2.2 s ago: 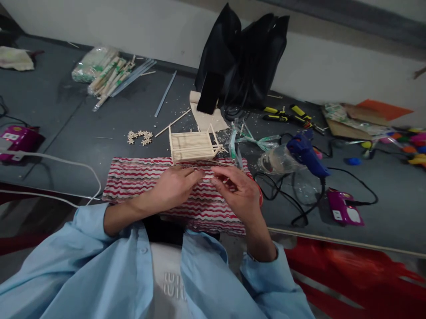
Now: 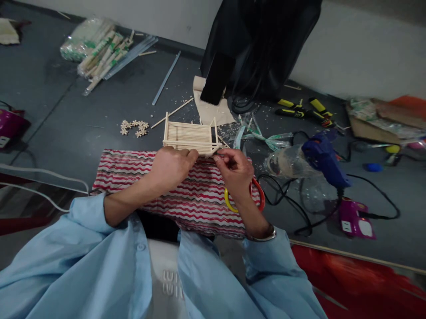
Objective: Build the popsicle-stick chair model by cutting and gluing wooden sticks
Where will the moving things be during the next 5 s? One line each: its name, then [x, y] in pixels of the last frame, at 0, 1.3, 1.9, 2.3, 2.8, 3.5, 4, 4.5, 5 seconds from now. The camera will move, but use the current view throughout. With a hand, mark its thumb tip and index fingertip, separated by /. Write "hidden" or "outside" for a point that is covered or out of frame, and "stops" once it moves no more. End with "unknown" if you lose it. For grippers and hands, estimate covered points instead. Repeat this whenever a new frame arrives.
short wooden stick piece: [206, 156] [201, 154] [200, 153] [199, 153] [199, 153] [196, 153] [188, 153] [178, 153] [176, 152]
left hand: [188, 157]/[188, 159] [187, 160]/[191, 161] [189, 155]/[186, 152] [188, 154]/[188, 151] [187, 154]/[188, 152] [180, 158]/[182, 149] [165, 154]/[163, 150] [167, 153]/[167, 146] [167, 154]/[170, 147]
right hand: [217, 156]/[216, 153] [210, 156]/[206, 152] [210, 155]/[206, 151] [210, 155]/[206, 151] [210, 155]/[205, 151] [210, 156]/[205, 151] [211, 157]/[206, 153] [191, 157]/[189, 153] [187, 155]/[184, 151]

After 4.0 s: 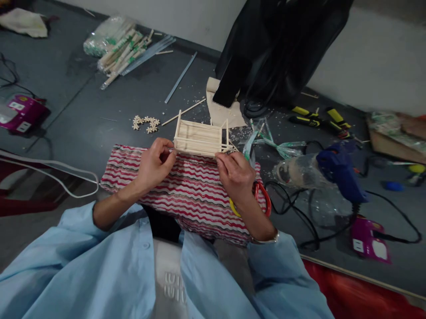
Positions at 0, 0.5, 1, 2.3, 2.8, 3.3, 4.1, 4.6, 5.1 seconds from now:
short wooden stick piece: [196, 153] [187, 152] stops
right hand: [219, 159]/[215, 154] [199, 157]/[197, 153] [196, 155]/[192, 151] [210, 157]/[206, 151] [208, 158]/[207, 152] [207, 157]/[204, 156] [197, 155]/[191, 150] stops

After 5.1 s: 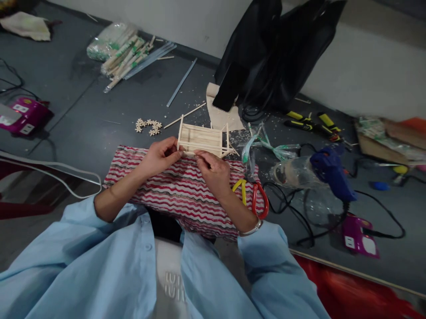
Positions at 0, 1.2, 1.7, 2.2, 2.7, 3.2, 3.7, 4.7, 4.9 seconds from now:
right hand: [197, 157]/[191, 152] [242, 153]/[238, 155] [251, 154]/[247, 155] [254, 135]/[250, 137] [255, 137]/[252, 139] [234, 130]/[231, 131] [211, 128]/[215, 130] [204, 166]/[201, 158] [204, 162]/[202, 155]

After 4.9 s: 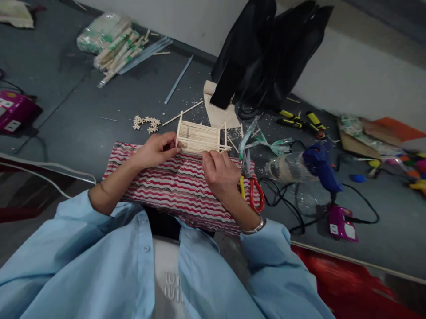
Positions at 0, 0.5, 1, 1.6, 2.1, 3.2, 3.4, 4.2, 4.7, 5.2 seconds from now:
short wooden stick piece: [186, 150] [186, 150] [184, 149] [199, 159] [212, 166] [209, 167] [209, 166] [209, 166] [207, 167] [208, 171]
thin wooden stick: hidden hidden hidden [200, 163] [214, 169] [210, 170] [210, 169] [210, 169] [207, 170] [209, 175]
left hand: [181, 150]/[178, 149] [181, 150]/[177, 149] [182, 149]/[178, 148] [203, 164]/[205, 165] [218, 171]/[212, 172] [215, 172]/[207, 175] [215, 171]/[207, 174] [215, 170]/[209, 173] [212, 167]/[206, 170] [214, 170]/[208, 174]
right hand: [204, 159]/[202, 152] [205, 159]/[202, 152] [191, 155]/[188, 150] [201, 166]/[200, 165] [209, 170]/[212, 173] [206, 175]/[212, 174] [204, 175]/[211, 174] [206, 177]/[210, 174] [203, 175]/[203, 171] [207, 179]/[205, 179]

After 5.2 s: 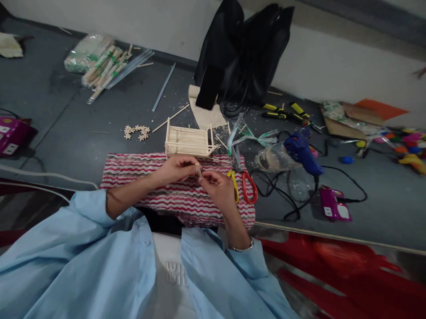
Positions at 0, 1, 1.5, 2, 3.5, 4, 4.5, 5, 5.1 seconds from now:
scissors with yellow and red handles: [238, 172] [238, 172] [243, 173] [252, 191] [216, 185] stops
short wooden stick piece: [199, 170] [203, 169] [203, 164] [203, 162] [203, 169] stops
thin wooden stick: [200, 174] [208, 167] [207, 161] [206, 158] [208, 167] stops
right hand: [199, 177]/[198, 178] [232, 175]/[235, 166] [241, 183]/[247, 169] [235, 196]/[240, 181] [208, 188]/[212, 173] [217, 188]/[209, 177] [218, 190]/[210, 178] [217, 190]/[208, 177] [217, 190]/[209, 173]

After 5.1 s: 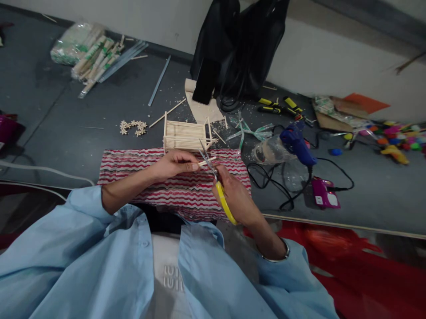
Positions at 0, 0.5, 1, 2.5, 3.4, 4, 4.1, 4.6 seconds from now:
scissors with yellow and red handles: [217, 178] [214, 179] [214, 182] [217, 184] [228, 173] [236, 166] stops
short wooden stick piece: [202, 164] [202, 165] [201, 167] [206, 169] [232, 155] [203, 159] [201, 161] [195, 166]
thin wooden stick: [208, 160] [207, 161] [207, 164] [212, 167] [233, 153] [204, 157] [202, 159] [196, 164]
left hand: [202, 167]/[199, 171] [203, 169]/[198, 172] [202, 170]/[196, 176] [205, 169]/[196, 176] [227, 159]/[217, 167] [204, 163]/[199, 170] [203, 164]/[196, 172] [193, 168]/[186, 178]
right hand: [216, 183]/[208, 167] [216, 185]/[207, 173] [214, 186]/[207, 167] [216, 192]/[209, 178] unknown

